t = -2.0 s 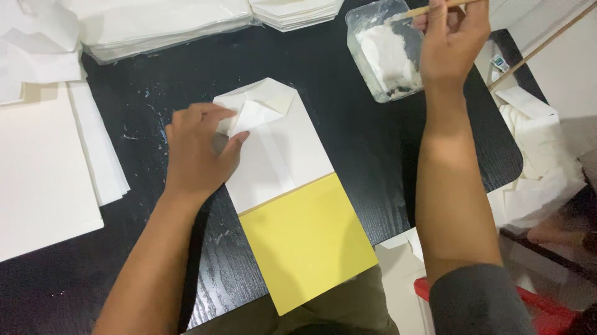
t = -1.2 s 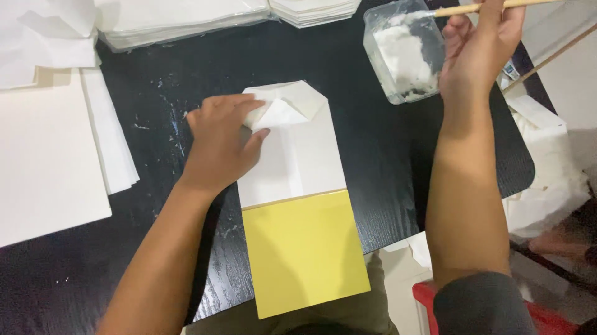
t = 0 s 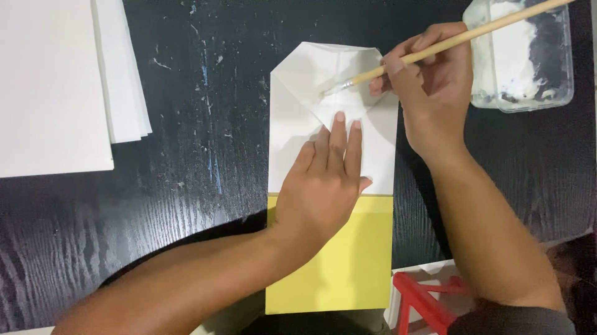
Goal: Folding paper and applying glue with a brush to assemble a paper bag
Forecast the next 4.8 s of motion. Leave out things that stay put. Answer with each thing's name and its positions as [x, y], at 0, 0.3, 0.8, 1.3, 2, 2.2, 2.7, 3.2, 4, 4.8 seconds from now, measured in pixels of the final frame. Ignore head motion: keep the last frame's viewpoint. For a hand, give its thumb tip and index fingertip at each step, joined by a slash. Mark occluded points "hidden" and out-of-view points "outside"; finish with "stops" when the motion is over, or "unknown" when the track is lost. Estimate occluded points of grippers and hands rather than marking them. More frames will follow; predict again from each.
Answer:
wooden glue brush: [448, 44] [444, 42] [442, 39] [437, 41] [450, 42] [438, 42] [444, 46] [446, 46] [479, 44] [459, 50]
left hand: [368, 177]/[356, 125] [368, 178]/[358, 129] [366, 180]/[356, 137] [367, 181]/[358, 139] [367, 184]/[358, 141] [366, 183]/[356, 139] [367, 183]/[357, 140] [368, 183]/[358, 141] [360, 159]/[350, 178] [316, 120]/[335, 110]
right hand: [390, 55]/[421, 50] [379, 58]/[414, 51] [380, 59]/[410, 51] [382, 59]/[409, 51] [397, 55]/[427, 45] [383, 57]/[412, 45] [391, 66]/[418, 50] [387, 66]/[419, 48] [421, 68]/[458, 35] [412, 74]/[439, 43]

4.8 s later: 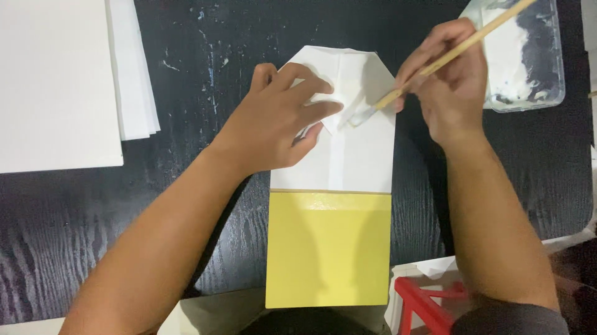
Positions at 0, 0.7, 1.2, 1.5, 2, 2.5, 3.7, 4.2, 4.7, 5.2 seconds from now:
wooden glue brush: [451, 54] [440, 52] [452, 52] [452, 50] [474, 51] [507, 44] [474, 48] [477, 49] [479, 48] [573, 22]
right hand: [408, 77]/[433, 48] [387, 73]/[414, 61] [410, 74]/[431, 52] [396, 67]/[422, 53] [409, 76]/[433, 47] [433, 64]/[464, 39] [405, 77]/[424, 58] [410, 74]/[437, 51] [411, 67]/[441, 47] [551, 8]/[555, 11]

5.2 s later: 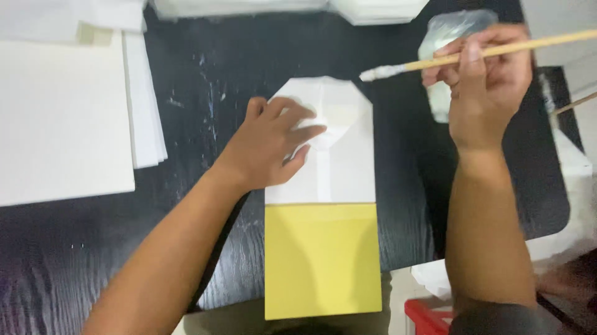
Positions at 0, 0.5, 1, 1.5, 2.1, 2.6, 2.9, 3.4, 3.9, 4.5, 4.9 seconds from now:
wooden glue brush: [490, 51] outside [546, 35] [514, 45] [484, 66] [486, 82] stops
left hand: [306, 147]/[321, 131] [308, 149]/[327, 131] [310, 151]/[326, 132] [311, 148]/[327, 134] [308, 149]/[324, 132] [305, 141]/[317, 125] [307, 129]/[313, 114] [307, 123]/[308, 121] [299, 123]/[302, 112] [288, 137]/[293, 127] [288, 135]/[287, 129]
right hand: [472, 41]/[477, 44] [552, 63]/outside outside [509, 60]/[516, 18] [476, 65]/[496, 29] [348, 144]/[334, 119] [335, 131]/[328, 113] [329, 129]/[317, 102] [330, 123]/[322, 88] [326, 131]/[315, 105] [315, 136]/[307, 106]

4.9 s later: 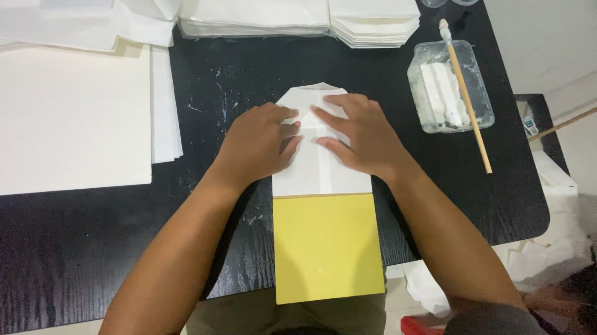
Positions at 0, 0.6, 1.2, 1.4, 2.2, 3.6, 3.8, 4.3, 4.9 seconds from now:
wooden glue brush: [466, 95] [466, 95] [466, 95] [466, 95] [466, 95] [466, 95] [466, 95] [467, 96] [582, 82]
left hand: [295, 138]/[294, 134] [318, 151]/[310, 124] [315, 148]/[300, 121] [318, 148]/[300, 121] [315, 147]/[304, 124] [324, 152]/[321, 123] stops
right hand: [319, 140]/[312, 114] [336, 128]/[327, 109] [340, 126]/[326, 108] [323, 137]/[311, 113] [343, 127]/[335, 123] [532, 91]/[513, 57] [486, 96]/[472, 71] [457, 103]/[454, 87] [569, 77]/[557, 66]

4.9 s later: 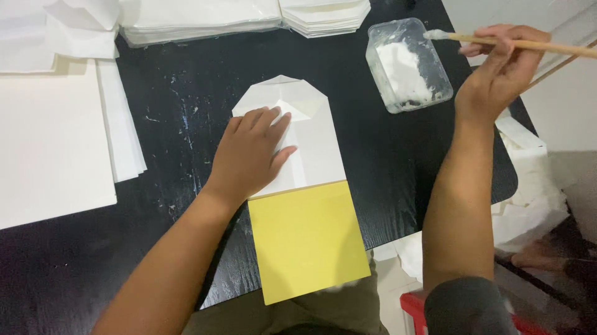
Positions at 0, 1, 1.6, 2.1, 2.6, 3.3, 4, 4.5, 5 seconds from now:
white and yellow paper bag: [297, 186] [297, 186] [296, 188] [311, 217] [311, 217] [311, 210] [303, 197] stops
wooden glue brush: [518, 45] [491, 45] [512, 50] [491, 48] [491, 42] [458, 42] [293, 61] [288, 65] [291, 66]
left hand: [293, 148]/[286, 116] [291, 147]/[284, 118] [264, 115]/[272, 90] [274, 144]/[283, 117] [304, 153]/[305, 123] [315, 159]/[303, 116] [324, 174]/[303, 116] [323, 171]/[298, 114] [323, 170]/[297, 114]
right hand: [509, 42]/[499, 32] [473, 38]/[471, 38] [495, 43]/[514, 35] [478, 43]/[493, 33] [469, 35]/[472, 33] [455, 30]/[471, 22] [292, 77]/[305, 60] [287, 85]/[302, 65] [284, 88]/[299, 68]

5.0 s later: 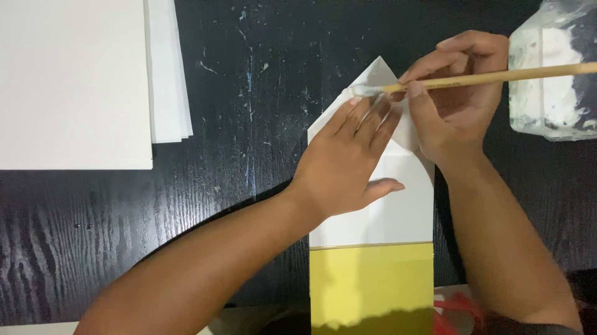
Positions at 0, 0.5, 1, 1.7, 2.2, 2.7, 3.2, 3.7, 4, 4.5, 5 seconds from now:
wooden glue brush: [499, 77] [508, 70] [527, 65] [518, 66] [537, 65] [540, 74] [550, 80] [552, 84] [561, 73] [564, 66] [559, 62]
right hand: [410, 79]/[449, 54] [421, 66]/[468, 43] [445, 58]/[483, 35] [427, 62]/[467, 38] [452, 50]/[489, 35] [448, 64]/[483, 42] [457, 70]/[495, 47] [450, 71]/[481, 54] [466, 80]/[494, 55] [458, 65]/[504, 45] [443, 76]/[479, 43]

